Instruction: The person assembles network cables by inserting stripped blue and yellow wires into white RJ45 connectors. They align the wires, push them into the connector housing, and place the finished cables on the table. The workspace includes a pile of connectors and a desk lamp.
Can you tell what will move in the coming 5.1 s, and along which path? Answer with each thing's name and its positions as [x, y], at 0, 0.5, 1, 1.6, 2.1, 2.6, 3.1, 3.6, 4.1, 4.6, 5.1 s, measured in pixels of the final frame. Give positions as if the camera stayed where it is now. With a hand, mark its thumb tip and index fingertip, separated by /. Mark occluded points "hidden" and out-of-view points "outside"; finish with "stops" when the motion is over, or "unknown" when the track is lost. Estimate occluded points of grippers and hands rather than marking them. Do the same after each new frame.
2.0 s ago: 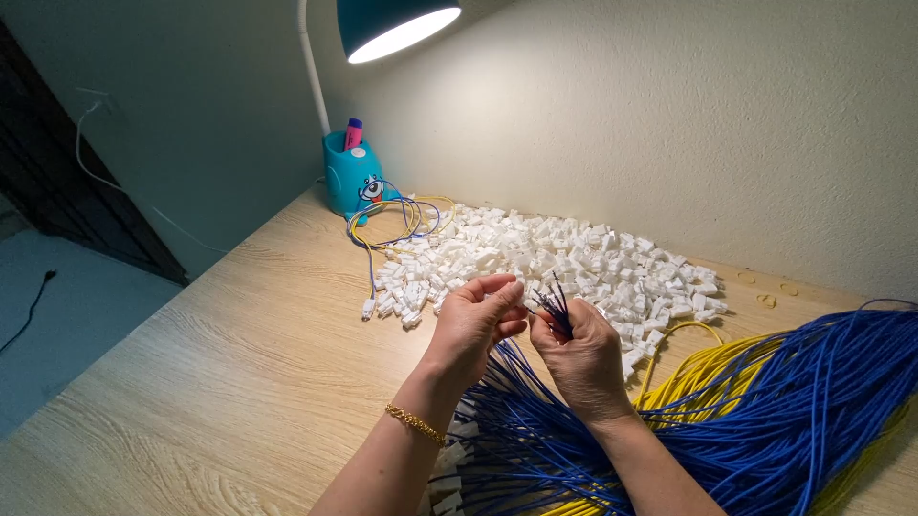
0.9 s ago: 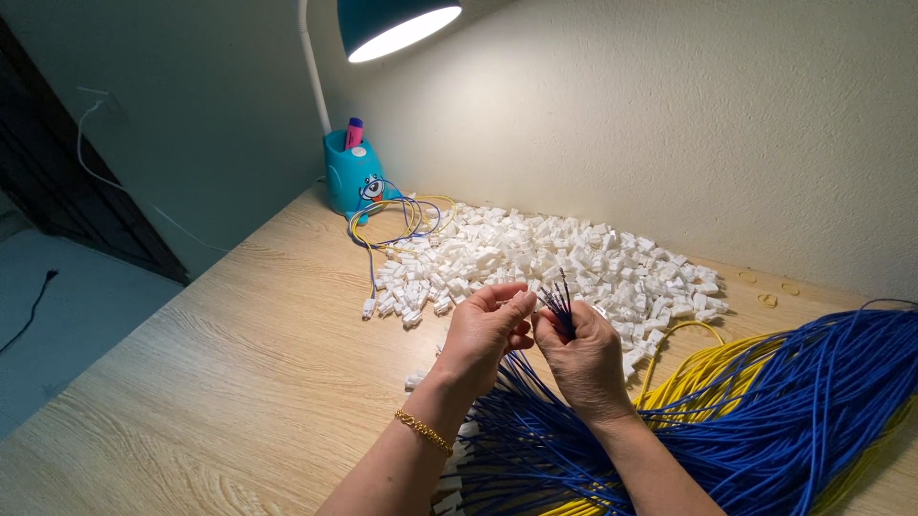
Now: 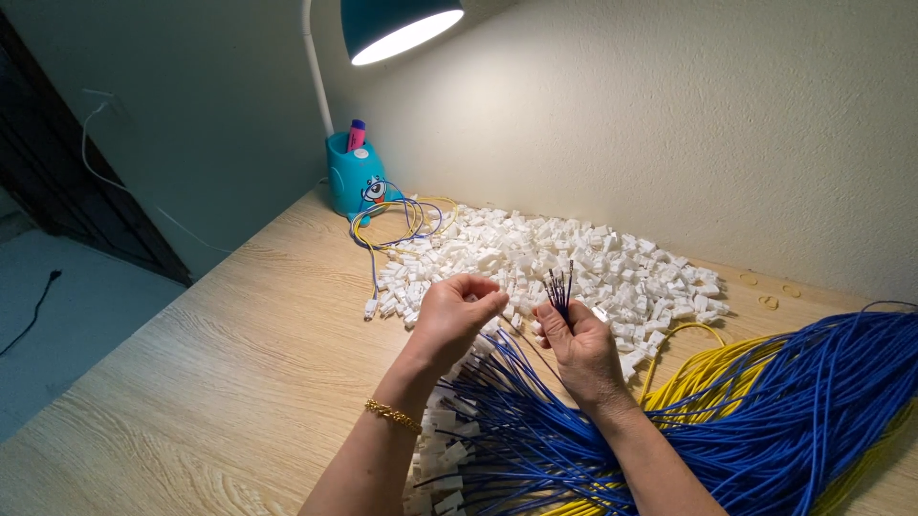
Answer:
white plastic connector: hidden hidden hidden hidden [501, 300] [505, 293] [515, 296] [523, 291] stops
left hand: [512, 298]/[500, 290] [535, 295]/[532, 286] [524, 294]/[524, 295] [510, 274]/[517, 285] [505, 288]/[506, 264] [497, 275]/[501, 268] [510, 276]/[506, 271] [524, 284]/[515, 282] [527, 286]/[519, 281] stops
right hand: [542, 305]/[537, 318] [529, 314]/[523, 328] [534, 311]/[537, 315] [536, 308]/[540, 314] [529, 315]/[532, 327] [528, 318]/[532, 328] [531, 314]/[536, 324] stops

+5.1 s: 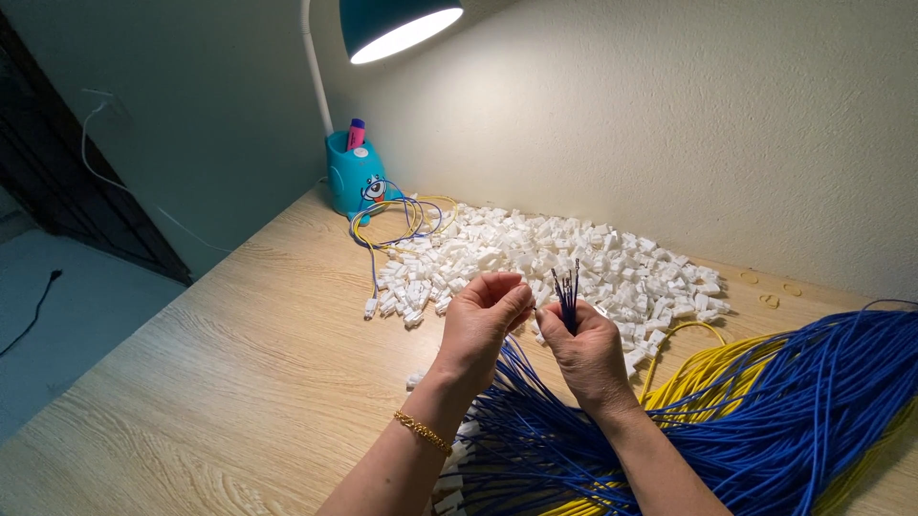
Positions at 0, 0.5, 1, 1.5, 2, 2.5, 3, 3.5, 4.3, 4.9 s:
left hand: [530, 289]/[520, 277] [534, 290]/[524, 280] [534, 289]/[525, 281] [531, 286]/[523, 279] [538, 297]/[531, 278] [539, 294]/[530, 278] [540, 299]/[535, 279] [537, 301]/[534, 281] [540, 297]/[536, 274] [546, 303]/[543, 278]

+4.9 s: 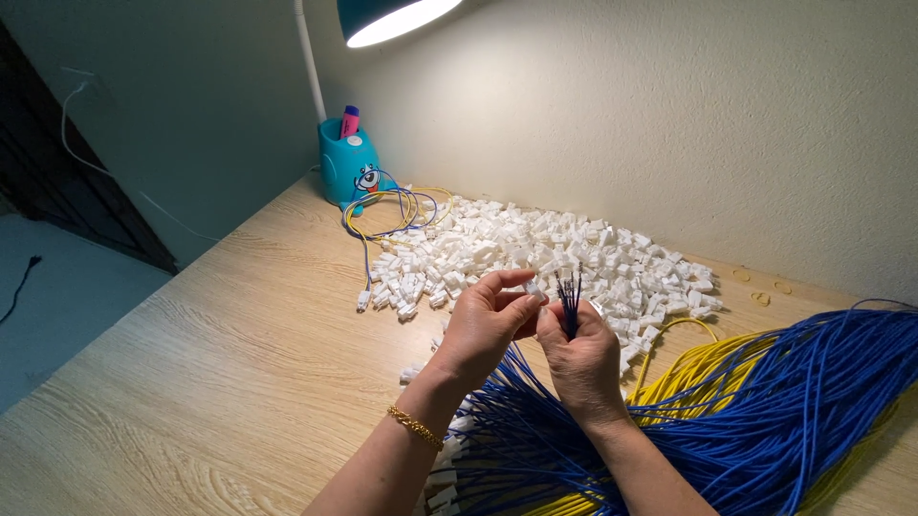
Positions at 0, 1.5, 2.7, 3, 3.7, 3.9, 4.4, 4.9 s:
bunch of blue wires: [569, 317] [560, 304] [558, 310] [582, 302] [567, 304] [560, 309] [563, 308] [566, 312]
left hand: [542, 298]/[539, 272] [498, 282]/[497, 265] [519, 287]/[515, 298] [532, 292]/[520, 294] [525, 279]/[528, 264] [518, 272]/[519, 272] [507, 267]/[510, 275] [510, 271]/[510, 277]
right hand: [544, 310]/[545, 317] [540, 300]/[532, 306] [526, 306]/[532, 308] [556, 293]/[554, 302] [543, 300]/[542, 315] [532, 305]/[534, 321] [539, 304]/[540, 320] [538, 310]/[543, 319]

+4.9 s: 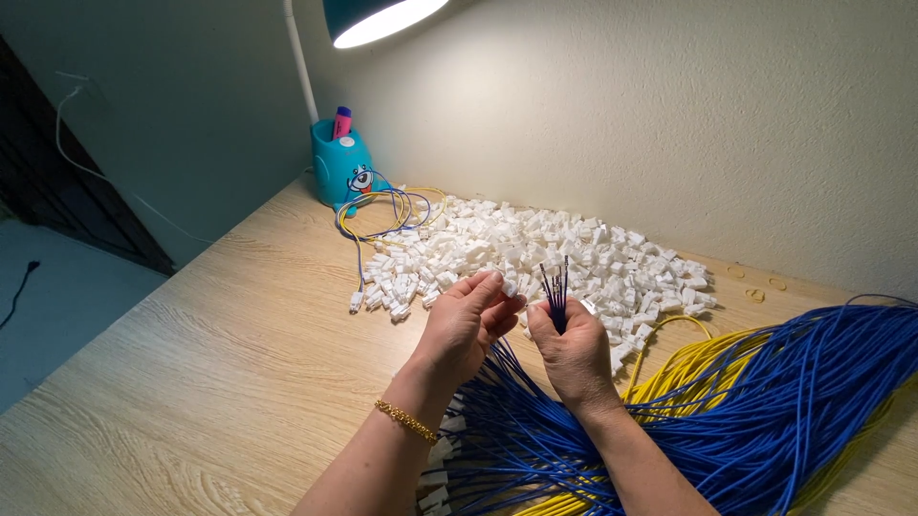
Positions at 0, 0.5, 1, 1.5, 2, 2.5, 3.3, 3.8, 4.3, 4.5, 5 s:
bunch of blue wires: [558, 311] [559, 311] [559, 312] [558, 312] [560, 311] [559, 310] [553, 307] [556, 308] [545, 301] [537, 303] [585, 296]
left hand: [501, 270]/[502, 276] [509, 276]/[511, 273] [514, 281]/[512, 275] [514, 281]/[513, 276] [516, 282]/[517, 276] [519, 284]/[520, 277] [518, 285]/[518, 279] [519, 284]/[518, 277] [516, 279]/[515, 270] [523, 285]/[525, 279] [523, 281]/[514, 271]
right hand: [530, 309]/[535, 318] [530, 310]/[535, 317] [528, 308]/[535, 316] [531, 309]/[536, 318] [530, 309]/[537, 317] [531, 308]/[534, 316] [530, 305]/[530, 315] [530, 307]/[534, 319] [530, 300]/[523, 313] [521, 306]/[518, 320] [565, 287]/[560, 301]

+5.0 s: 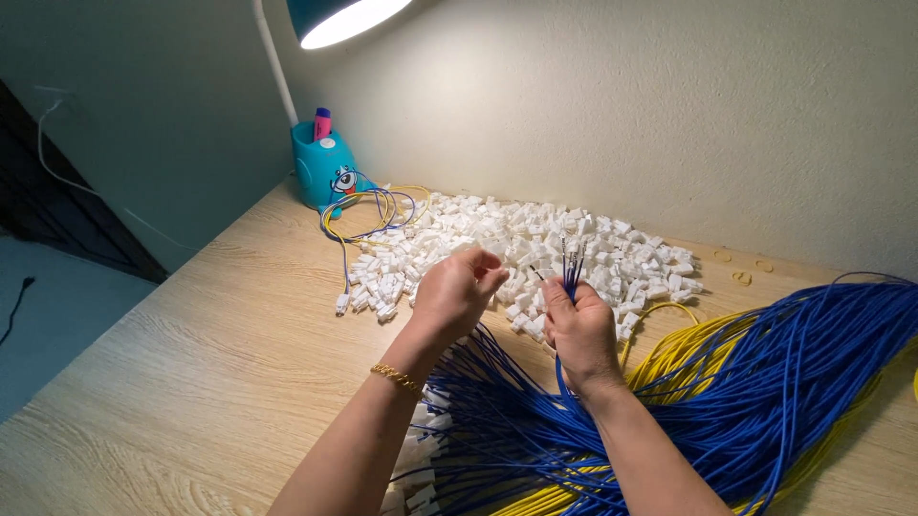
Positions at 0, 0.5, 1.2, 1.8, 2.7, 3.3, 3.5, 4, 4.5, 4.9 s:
bunch of blue wires: [569, 287] [571, 286] [547, 297] stops
white plastic connector: hidden hidden [489, 277] [496, 278] [507, 279] stops
left hand: [508, 274]/[500, 265] [484, 287]/[489, 288] [487, 276]/[490, 255] [490, 275]/[490, 261] [508, 276]/[500, 264] stops
right hand: [550, 278]/[546, 293] [552, 275]/[546, 287] [519, 292]/[520, 299] [516, 294]/[518, 313] [520, 295]/[524, 308] [520, 295]/[522, 312] [519, 297]/[521, 315] [523, 294]/[527, 308] [525, 293]/[528, 307] [516, 295]/[520, 306]

